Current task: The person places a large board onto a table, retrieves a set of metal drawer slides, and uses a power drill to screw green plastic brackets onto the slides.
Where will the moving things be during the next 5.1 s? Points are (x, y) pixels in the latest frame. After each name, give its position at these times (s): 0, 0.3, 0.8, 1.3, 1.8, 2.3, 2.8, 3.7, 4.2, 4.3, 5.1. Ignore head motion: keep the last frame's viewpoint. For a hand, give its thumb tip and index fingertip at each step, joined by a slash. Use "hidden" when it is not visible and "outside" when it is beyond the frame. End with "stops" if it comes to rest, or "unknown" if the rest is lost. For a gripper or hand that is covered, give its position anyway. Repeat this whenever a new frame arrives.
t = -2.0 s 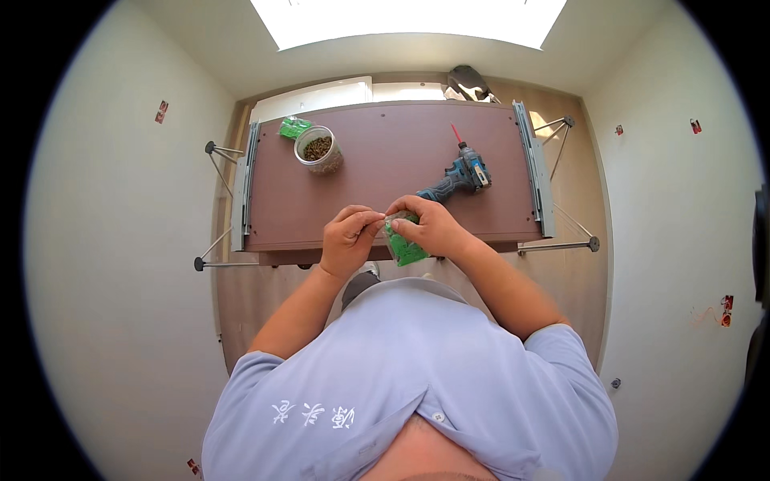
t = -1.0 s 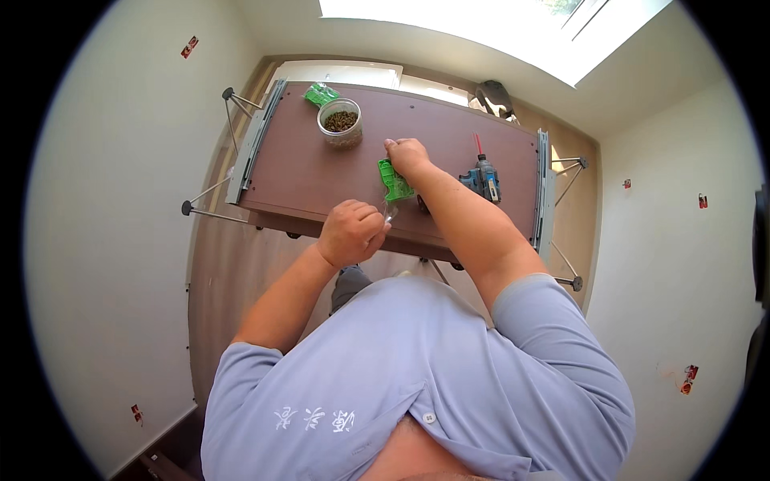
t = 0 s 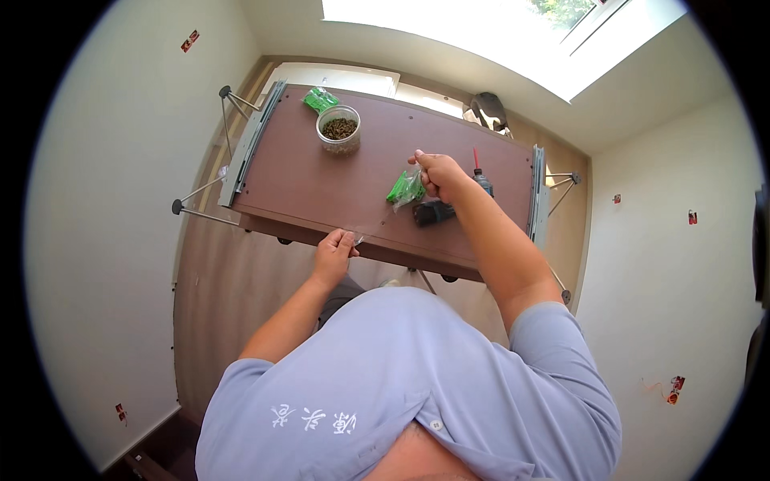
green plastic bracket: (401, 189) (396, 190) (396, 190) (396, 190) (373, 183) (372, 189) (357, 208) (334, 220) (287, 224) (284, 222) (253, 209)
clear plastic bag: (408, 186) (404, 168) (299, 292) (277, 275) (256, 257) (236, 239) (236, 239) (236, 239) (236, 239) (236, 239) hidden
left hand: (351, 232)/(353, 246) (330, 222)/(336, 234) (260, 277)/(258, 286) (294, 193)/(292, 180) (369, 191)/(355, 187) (361, 206)/(366, 177) (351, 224)/(348, 197) (320, 235)/(323, 226) (279, 234)/(279, 237) (272, 229)/(272, 232) (266, 161)/(257, 144)
right hand: (418, 153)/(412, 164) (446, 152)/(433, 151) (487, 231)/(480, 223) (465, 252)/(461, 245) (454, 275)/(451, 268) (436, 237)/(438, 216) (445, 243)/(450, 224) (334, 239)/(343, 221) (290, 240)/(301, 226) (288, 237)/(299, 223) (265, 230)/(266, 198)

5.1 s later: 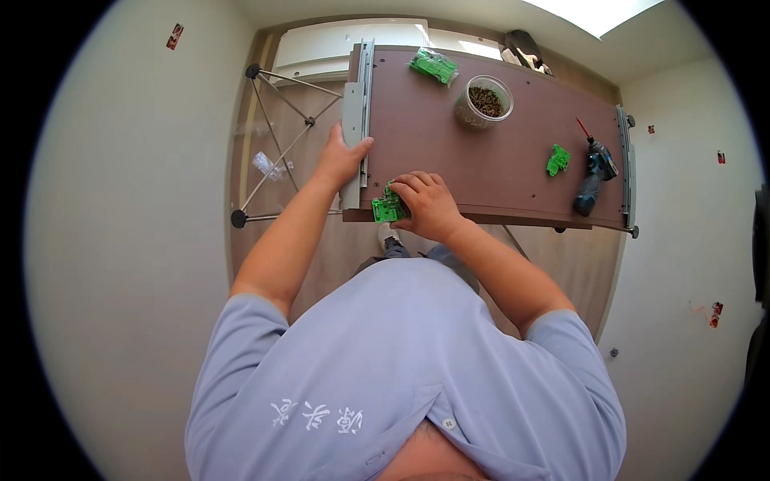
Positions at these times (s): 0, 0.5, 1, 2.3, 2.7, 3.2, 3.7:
green plastic bracket: (386, 206) (374, 207) (367, 204) (370, 194) stops
left hand: (370, 141)/(342, 123) (371, 142)/(341, 124) (373, 142)/(341, 123) (373, 140)/(339, 123) (425, 116)/(421, 96) (457, 96)/(456, 97) (429, 145)/(424, 144)
right hand: (397, 224)/(392, 187) (381, 227)/(379, 192) (373, 222)/(373, 191) (391, 215)/(392, 180) (525, 227)/(531, 215) (587, 196)/(590, 194) (584, 190)/(581, 185)

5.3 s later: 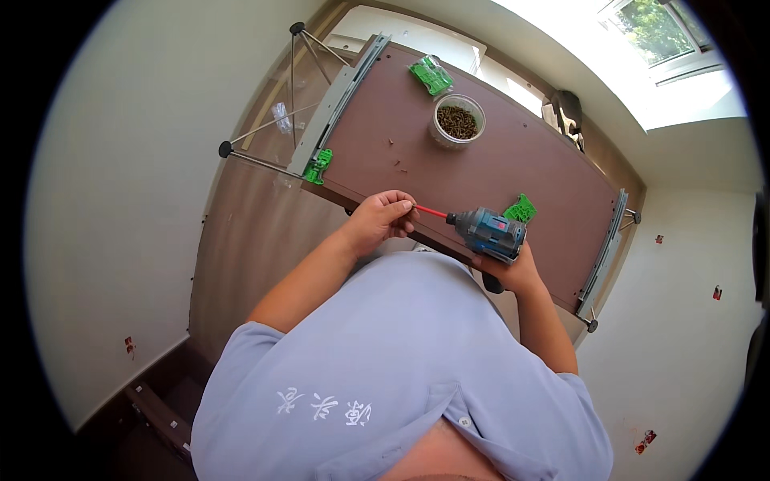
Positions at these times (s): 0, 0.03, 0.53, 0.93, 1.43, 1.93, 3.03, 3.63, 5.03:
blue cordless drill with red bit: (491, 234) (488, 233) (452, 205) (412, 186) (374, 179) (375, 180) (328, 163) (317, 151) (307, 156)
small screw: (413, 204) (411, 204) (382, 182) (354, 169) (325, 168) (328, 163) hidden hidden hidden
left hand: (409, 204)/(411, 204) (405, 206)/(406, 206) (329, 184)/(304, 159) (320, 179)/(317, 161) (324, 185)/(311, 144) (337, 193)/(307, 144) (339, 184)/(319, 152) stops
right hand: (475, 260)/(478, 236) (473, 259)/(476, 234) (445, 238)/(448, 207) (410, 220)/(413, 196) (380, 214)/(387, 194) (376, 215)/(386, 198) (348, 192)/(359, 177) (343, 176)/(351, 159) (341, 171)/(351, 163)

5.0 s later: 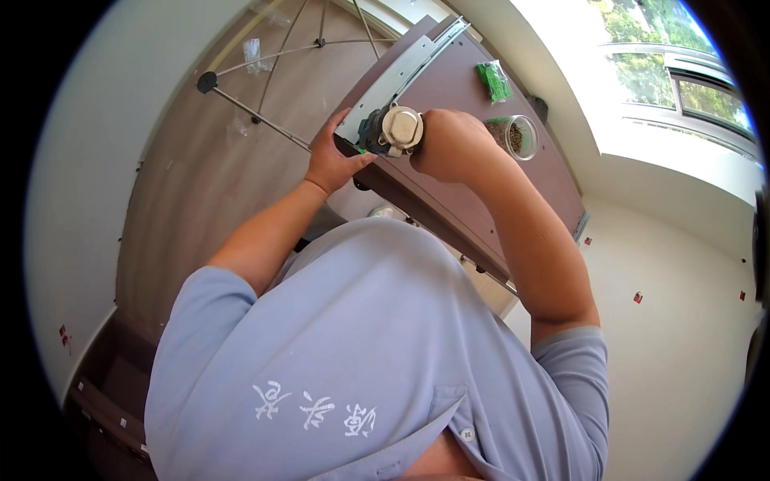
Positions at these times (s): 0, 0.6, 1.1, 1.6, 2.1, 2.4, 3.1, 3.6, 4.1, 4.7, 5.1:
blue cordless drill with red bit: (395, 131) (513, 199) (532, 265) (531, 253) (524, 248) (497, 240) (458, 219) (433, 197) (430, 191) (414, 180) (402, 191)
small screw: hidden hidden (435, 153) (435, 153) (446, 200) (425, 203) (389, 170) (375, 158) (373, 157) hidden hidden
left hand: (372, 157)/(349, 111) (352, 191)/(339, 176) (370, 158)/(330, 132) (441, 180)/(444, 165) (450, 201)/(450, 198) (426, 207)/(428, 203) (351, 174)/(330, 143) (370, 165)/(351, 114) (369, 166)/(352, 116) (368, 165)/(351, 117) (323, 174)/(316, 153)
right hand: (425, 158)/(429, 150) (501, 229)/(500, 207) (516, 280)/(520, 265) (515, 271)/(517, 256) (507, 268)/(510, 250) (482, 266)/(485, 241) (441, 242)/(449, 224) (432, 223)/(437, 203) (436, 216)/(435, 193) (431, 201)/(432, 183) (441, 213)/(433, 185)

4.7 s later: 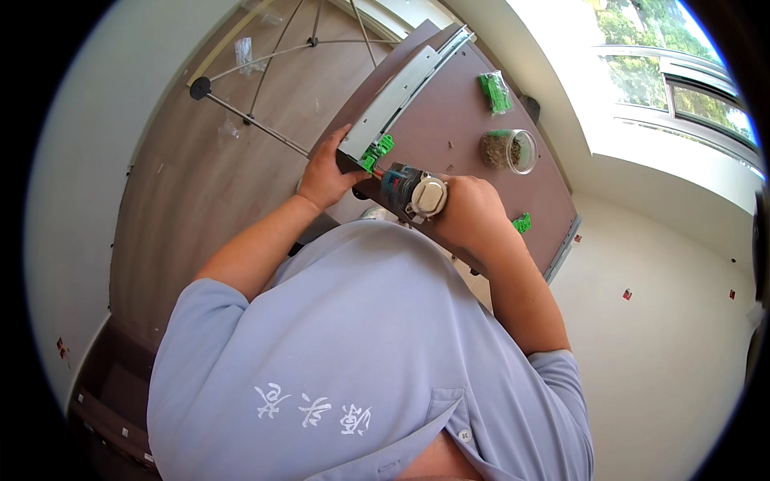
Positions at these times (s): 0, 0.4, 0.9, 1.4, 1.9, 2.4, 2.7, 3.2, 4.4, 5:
blue cordless drill with red bit: (414, 194) (409, 208) (528, 239) (523, 238) (499, 223) (473, 171) (455, 159) (455, 160) (494, 202) (533, 256)
small screw: (450, 167) (450, 167) (450, 167) (438, 181) (420, 186) (396, 142) (390, 138) (390, 138) hidden hidden
left hand: (366, 175)/(349, 127) (320, 184)/(313, 162) (437, 181)/(436, 170) (431, 184)/(430, 174) (414, 192)/(420, 174) (345, 157)/(343, 111) (350, 168)/(349, 123) (348, 164)/(352, 124) (340, 164)/(338, 132) (364, 119)/(368, 107)
right hand: (430, 215)/(431, 197) (440, 228)/(433, 200) (505, 258)/(506, 241) (498, 257)/(500, 242) (483, 251)/(483, 232) (462, 206)/(467, 192) (453, 192)/(458, 177) (451, 191)/(459, 176) (484, 228)/(484, 210) (508, 267)/(515, 255)

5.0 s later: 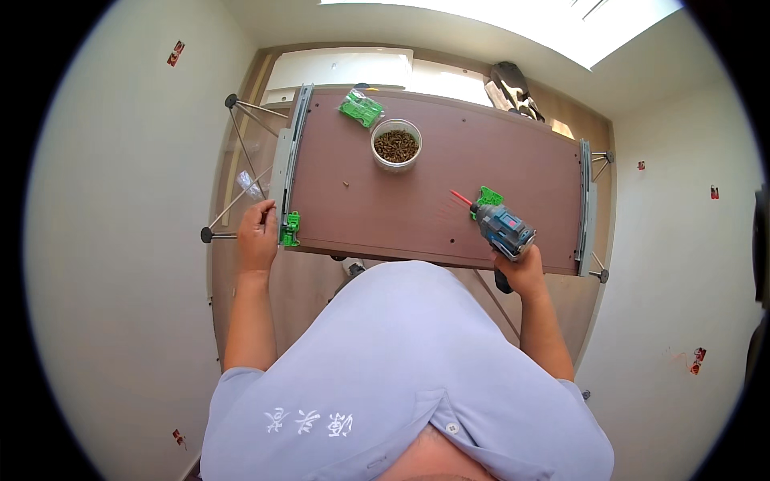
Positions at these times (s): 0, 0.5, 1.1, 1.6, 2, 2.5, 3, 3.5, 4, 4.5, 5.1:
green plastic bracket: (487, 198) (487, 198) (482, 202) (532, 242) (536, 250) (536, 250) (557, 265) (572, 267) stops
blue cordless drill with red bit: (505, 232) (437, 234) (436, 223) stops
left hand: (274, 212)/(272, 202) (333, 186)/(335, 179) (329, 253)/(330, 250) (351, 295)/(352, 297) (420, 303)/(418, 302) (506, 227)/(509, 211) (536, 276)/(553, 259) (554, 278)/(570, 248) (557, 270)/(571, 246) (554, 269)/(564, 249) (554, 272)/(563, 251)
right hand: (490, 258)/(493, 241) (453, 247)/(444, 218) (487, 207)/(480, 186) (537, 236)/(546, 230) (575, 266)/(579, 257) (586, 272)/(587, 263) (574, 240)/(571, 227) (573, 240)/(571, 226) (570, 241)/(567, 231) stops

